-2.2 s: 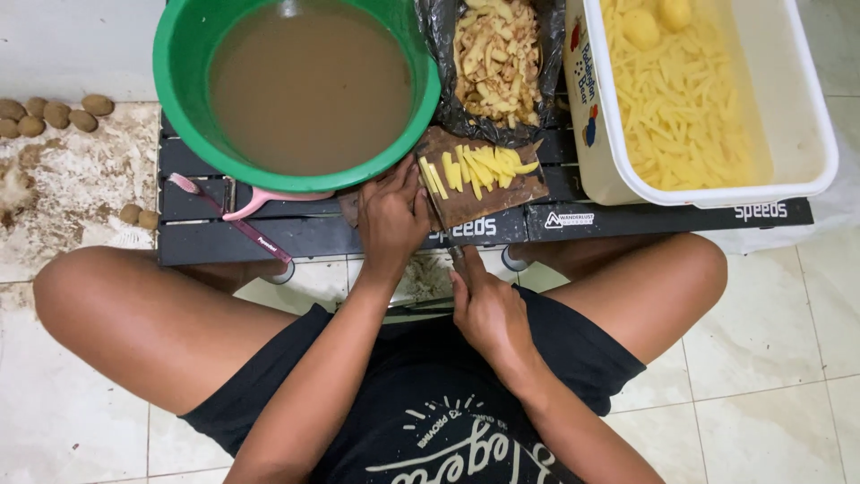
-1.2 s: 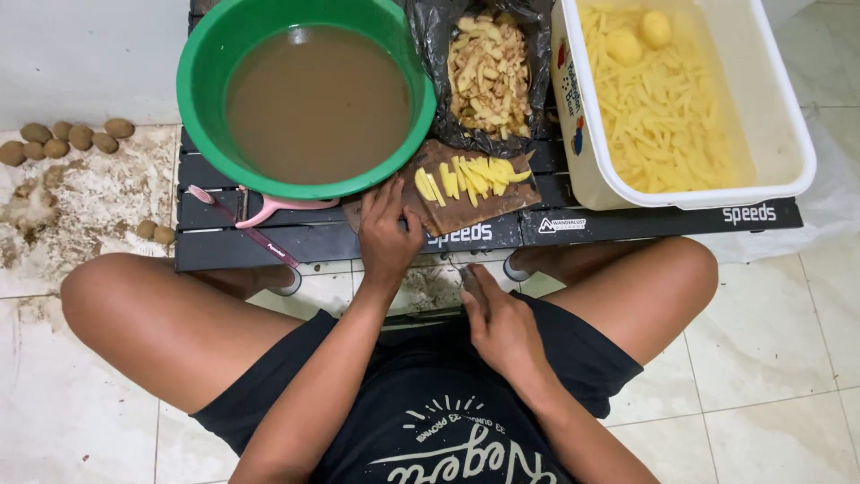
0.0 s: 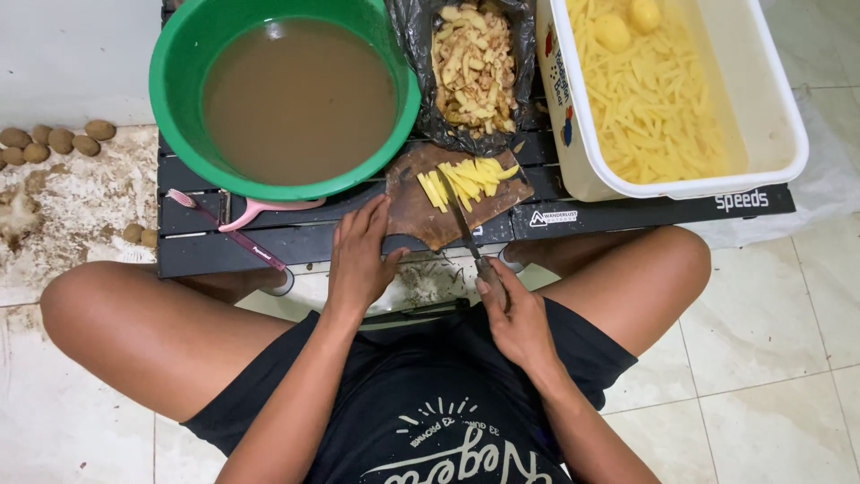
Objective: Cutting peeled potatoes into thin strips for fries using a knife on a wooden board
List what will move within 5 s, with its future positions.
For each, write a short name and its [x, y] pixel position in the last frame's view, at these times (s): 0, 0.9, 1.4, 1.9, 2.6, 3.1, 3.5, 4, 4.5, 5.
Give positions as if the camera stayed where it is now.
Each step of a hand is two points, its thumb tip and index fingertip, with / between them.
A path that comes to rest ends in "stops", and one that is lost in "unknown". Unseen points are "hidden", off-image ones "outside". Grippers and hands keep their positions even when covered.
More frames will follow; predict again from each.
knife with wooden handle: [469, 237] [534, 216] [562, 215] [579, 202] [638, 157] [609, 169] [619, 157] [654, 155] [696, 158] [705, 146]
wooden cutting board: [457, 192] [456, 220] [453, 236] [477, 147] [494, 74] [601, 114] [614, 108] [607, 110] [599, 117] [589, 118]
bunch of cut potato strips: [465, 181] [468, 206] [462, 227] [493, 139] [501, 61] [613, 111] [630, 105] [650, 115] hidden hidden
left hand: [406, 256]/[390, 204] [422, 289]/[392, 249] [399, 327]/[379, 279] [432, 243]/[410, 191] [427, 169]/[414, 132] [541, 160]/[500, 142] [559, 146]/[520, 122] [555, 148]/[511, 126] [520, 176]/[502, 145] [516, 177]/[502, 135]
right hand: [480, 290]/[488, 262] [543, 266]/[554, 242] [569, 270]/[582, 242] [577, 260]/[595, 234] [641, 218]/[668, 193] [615, 226]/[645, 194] [621, 214]/[646, 183] [650, 205]/[669, 185] [703, 198]/[691, 188] [684, 189]/[727, 168]

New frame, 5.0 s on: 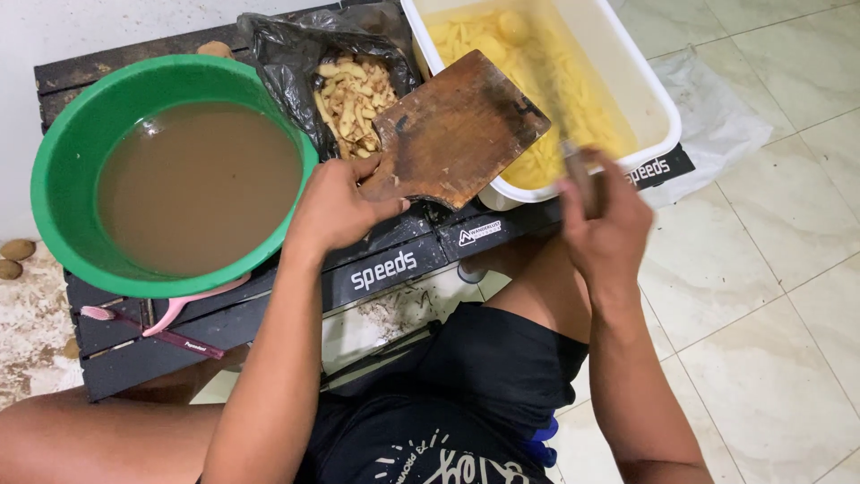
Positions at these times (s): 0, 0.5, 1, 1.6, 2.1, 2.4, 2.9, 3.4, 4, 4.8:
knife with wooden handle: [563, 134] [533, 181] [454, 245] [454, 241] [473, 217] [470, 218] [448, 225] [451, 223] [466, 211] [443, 231]
wooden cutting board: [460, 130] [385, 214] [372, 258] [387, 231] stops
black plastic bag of potato peels: [340, 90] [340, 90] [340, 90] [340, 90] [340, 90] [341, 110] [340, 100] stops
left hand: [405, 205]/[386, 166] [335, 329]/[313, 275] [310, 339]/[307, 292] [316, 290]/[310, 254] [355, 192]/[371, 178] [354, 179]/[352, 181] [342, 103]/[336, 106] [333, 112]/[333, 100] [391, 165]/[395, 160] [372, 98]/[361, 100]
right hand: [558, 179]/[588, 151] [550, 242]/[554, 216] [478, 283]/[484, 258] [475, 277]/[479, 253] [470, 268]/[492, 246] [454, 273]/[483, 243] [448, 274]/[465, 240] [449, 272]/[467, 239] [448, 258]/[461, 243] [441, 268]/[451, 240]

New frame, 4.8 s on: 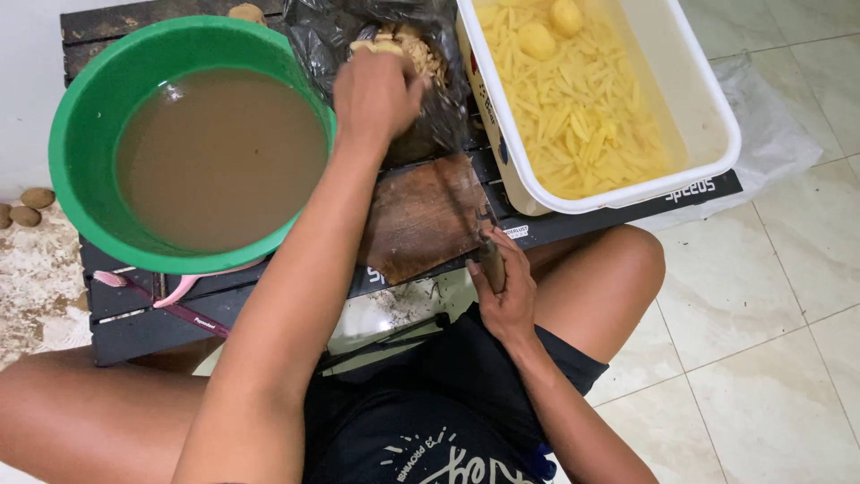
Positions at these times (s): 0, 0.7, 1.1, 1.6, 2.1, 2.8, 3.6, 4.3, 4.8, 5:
knife with wooden handle: [477, 229] [493, 212] [478, 226] [479, 227] [482, 228] [466, 213] [488, 215] stops
whole peeled potato: [536, 40] [536, 40] [536, 40] [536, 40] [536, 40] [536, 40] [536, 40] [553, 57] [564, 51] [601, 20]
left hand: [419, 78]/[407, 79] [444, 142]/[440, 153] [430, 149]/[443, 109] [407, 97]/[405, 60] [399, 26]/[386, 8] [432, 100]/[439, 91] [516, 70]/[510, 52] [537, 53]/[560, 42] [540, 68]/[566, 36] [577, 47]/outside
right hand: [471, 267]/[485, 239] [480, 253]/[493, 237] [474, 258]/[483, 244] [475, 267]/[488, 237] [478, 269]/[493, 237] [484, 253]/[497, 228] [541, 248]/[556, 224] [523, 253]/[536, 232] stops

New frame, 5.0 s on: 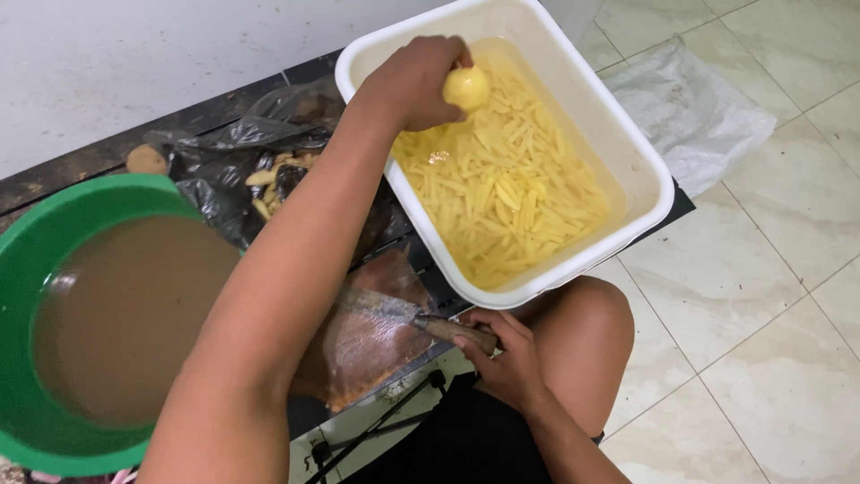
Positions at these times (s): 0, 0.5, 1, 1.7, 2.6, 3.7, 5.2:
knife with wooden handle: [414, 317] [412, 326] [413, 331] [414, 325] [413, 323] [411, 337] [355, 368]
whole peeled potato: [465, 89] [464, 162] [436, 193] [445, 183] [464, 206] [431, 229] [314, 338]
left hand: [452, 118]/[459, 66] [459, 197]/[461, 135] [446, 221]/[439, 163] [452, 207]/[435, 165] [473, 236]/[465, 162] [443, 246]/[425, 197] [327, 351]/[300, 322]
right hand: [460, 344]/[466, 321] [454, 351]/[459, 328] [443, 348]/[451, 335] [448, 345]/[454, 326] [444, 339]/[454, 327] [438, 348]/[448, 334] [375, 417]/[383, 370]

